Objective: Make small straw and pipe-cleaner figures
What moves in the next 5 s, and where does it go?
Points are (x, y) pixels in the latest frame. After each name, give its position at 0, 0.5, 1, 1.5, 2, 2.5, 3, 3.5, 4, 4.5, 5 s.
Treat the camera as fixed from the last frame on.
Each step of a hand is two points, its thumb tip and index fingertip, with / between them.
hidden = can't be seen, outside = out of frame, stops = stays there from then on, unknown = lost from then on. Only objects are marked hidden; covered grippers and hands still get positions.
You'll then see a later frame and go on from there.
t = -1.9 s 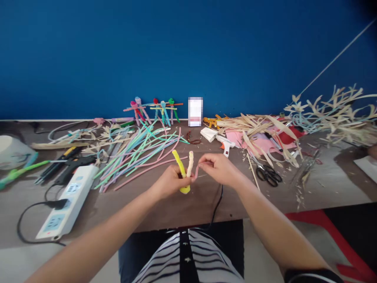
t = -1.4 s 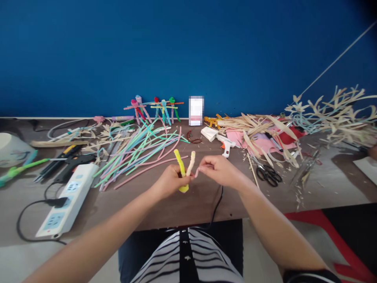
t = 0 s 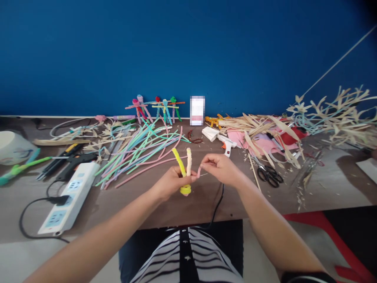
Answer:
yellow and cream pipe-cleaner figure: (186, 178) (183, 175) (181, 175) (185, 171) (191, 163) (193, 161) (195, 163) (195, 160) stops
pink pipe cleaner: (199, 171) (197, 171) (195, 170) (201, 172) (209, 161) (208, 155) (212, 161) (214, 161) stops
left hand: (197, 177)/(197, 175) (196, 173)/(195, 172) (194, 171)/(194, 170) (195, 170)/(194, 169) (192, 161)/(194, 163) (193, 163)/(194, 163) (192, 165)/(195, 163) (189, 161)/(189, 156) (187, 159)/(187, 157) (184, 155)/(184, 155) (193, 165)/(193, 159)
right hand: (202, 166)/(202, 170) (201, 173)/(201, 178) (198, 172)/(196, 176) (199, 165)/(200, 162) (202, 154)/(198, 156) (199, 159)/(196, 156) (197, 159)/(197, 161) (199, 158)/(198, 160) (200, 157)/(198, 158) stops

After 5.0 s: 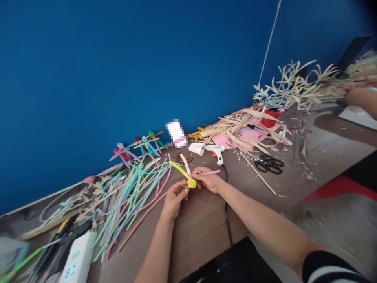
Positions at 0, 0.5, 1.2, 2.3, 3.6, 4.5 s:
yellow and cream pipe-cleaner figure: (190, 180) (192, 179) (190, 180) (191, 183) (180, 185) (185, 188)
pink pipe cleaner: (209, 173) (210, 171) (208, 173) (207, 173) (192, 177) (193, 169)
left hand: (188, 189)/(188, 182) (184, 187)/(184, 181) (183, 186)/(186, 181) (190, 179)/(189, 179) (184, 176)/(185, 174) (194, 184)/(195, 183)

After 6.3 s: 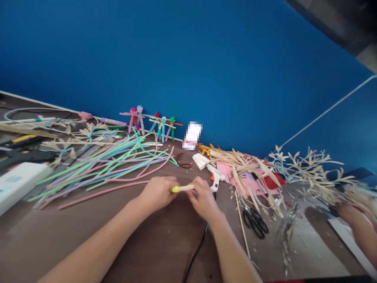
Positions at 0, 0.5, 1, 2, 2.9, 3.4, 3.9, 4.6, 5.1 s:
yellow and cream pipe-cleaner figure: (179, 189) (172, 186) (173, 187) (173, 186) (172, 187) (170, 185) (173, 188) stops
pink pipe cleaner: hidden (185, 183) (192, 187) (192, 188) (188, 187) (188, 189) (191, 191) (187, 192) (190, 189)
left hand: (178, 190)/(175, 194) (184, 183)/(184, 183) (182, 191)/(183, 192) (180, 188)/(183, 188) (186, 184)/(186, 183) (184, 182)/(184, 181) (186, 185)/(186, 184) (185, 184)/(186, 184) (186, 187)/(186, 187)
right hand: (189, 190)/(186, 192) (187, 188)/(186, 189) (189, 187)/(187, 189) (190, 187)/(187, 190) (188, 187)/(191, 192) (192, 182)/(187, 188) (190, 184)/(189, 188) (189, 190)/(189, 179) (188, 189)/(187, 186)

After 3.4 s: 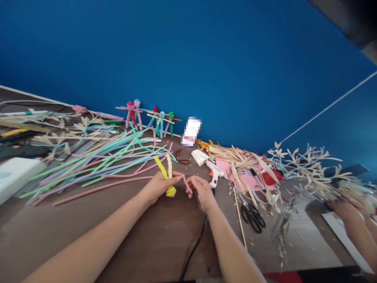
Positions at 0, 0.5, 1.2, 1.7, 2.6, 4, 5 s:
yellow and cream pipe-cleaner figure: (169, 181) (171, 184) (170, 183) (170, 184) (170, 183) (171, 184) (174, 187)
pink pipe cleaner: (187, 185) (190, 187) (186, 188) (188, 185) (188, 172) (186, 187) (192, 179)
left hand: (183, 178)/(183, 177) (185, 181)/(185, 180) (183, 180)/(185, 180) (185, 183)/(185, 183) (185, 182)/(185, 181) (184, 181)/(186, 181) (185, 189)/(188, 190)
right hand: (191, 178)/(186, 184) (189, 180)/(188, 184) (188, 186)/(187, 175) (187, 185)/(186, 182) (194, 179)/(195, 175) (186, 186)/(186, 186) (190, 179)/(193, 188)

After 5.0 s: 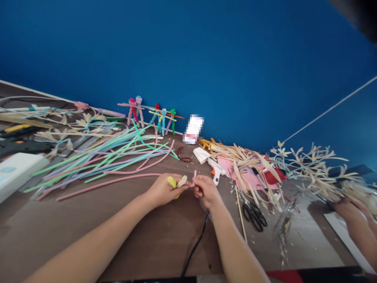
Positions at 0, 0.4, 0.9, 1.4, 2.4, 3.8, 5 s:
pink pipe cleaner: (194, 177) (189, 171) (190, 177) (190, 178) (193, 179) (191, 176) (189, 177)
left hand: (188, 187)/(190, 188) (186, 180)/(187, 179) (186, 177)/(187, 177) (182, 178)/(186, 177) (180, 187)/(189, 189) (184, 177)/(186, 174) (186, 178)/(188, 177)
right hand: (192, 177)/(195, 186) (196, 182)/(191, 175) (190, 181)/(189, 180) stops

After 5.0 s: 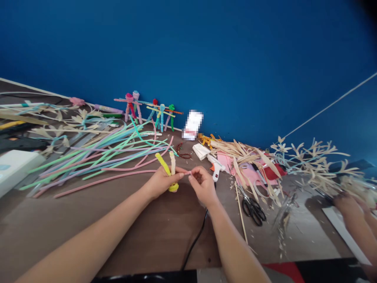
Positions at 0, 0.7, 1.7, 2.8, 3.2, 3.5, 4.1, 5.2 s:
yellow and cream pipe-cleaner figure: (172, 177) (172, 175) (171, 177) (178, 182) (172, 178) (172, 180) (173, 178) (177, 186)
left hand: (185, 175)/(187, 173) (181, 173)/(186, 171) (184, 174)/(186, 172) (186, 182)/(189, 180) (187, 177)/(188, 172) (188, 178)/(190, 176) (185, 178)/(187, 179) (184, 184)/(189, 184)
right hand: (190, 176)/(190, 176) (188, 178)/(186, 177) (192, 175)/(191, 171) (189, 179)/(197, 182) (191, 176)/(190, 171) (190, 178)/(187, 176) (190, 175)/(189, 183) (190, 178)/(193, 182)

